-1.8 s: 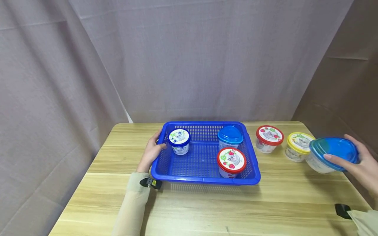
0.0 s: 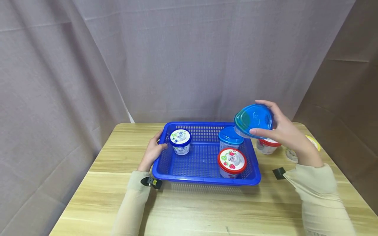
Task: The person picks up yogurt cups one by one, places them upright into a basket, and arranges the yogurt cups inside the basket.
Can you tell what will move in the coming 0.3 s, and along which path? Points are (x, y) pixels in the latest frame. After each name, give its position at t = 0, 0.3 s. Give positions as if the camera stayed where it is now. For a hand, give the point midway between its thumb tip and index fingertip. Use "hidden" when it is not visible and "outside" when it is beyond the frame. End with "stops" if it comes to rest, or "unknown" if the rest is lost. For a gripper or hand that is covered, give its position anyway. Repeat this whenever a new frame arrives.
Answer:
yogurt cup with translucent blue lid: (253, 121) (241, 121)
right hand: (262, 115) (250, 114)

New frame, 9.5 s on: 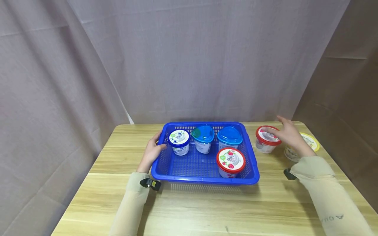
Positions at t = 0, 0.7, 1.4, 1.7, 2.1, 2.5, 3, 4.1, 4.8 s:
right hand: (278, 122) (277, 128) (277, 131) (277, 131) (277, 132) (275, 135) (273, 135) (276, 136) (280, 130)

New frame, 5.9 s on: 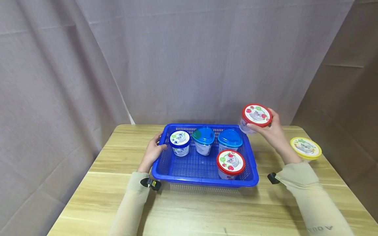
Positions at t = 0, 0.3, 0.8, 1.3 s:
red-rimmed strawberry yogurt cup: (255, 119) (247, 118) (234, 120) (225, 123)
right hand: (266, 117) (259, 115) (246, 117) (236, 120)

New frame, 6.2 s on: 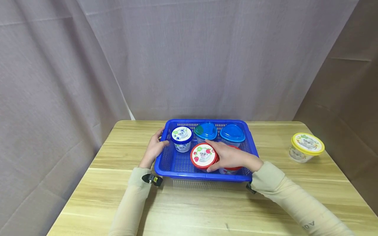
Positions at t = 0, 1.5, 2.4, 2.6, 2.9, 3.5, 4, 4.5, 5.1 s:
right hand: (212, 154) (216, 156) (230, 148) (237, 145) (253, 136) (294, 140) (312, 143) (318, 146) (322, 148)

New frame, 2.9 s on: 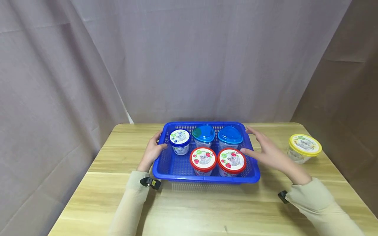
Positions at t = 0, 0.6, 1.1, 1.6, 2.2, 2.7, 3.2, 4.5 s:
right hand: (250, 138) (291, 141) (309, 144) (316, 147) stops

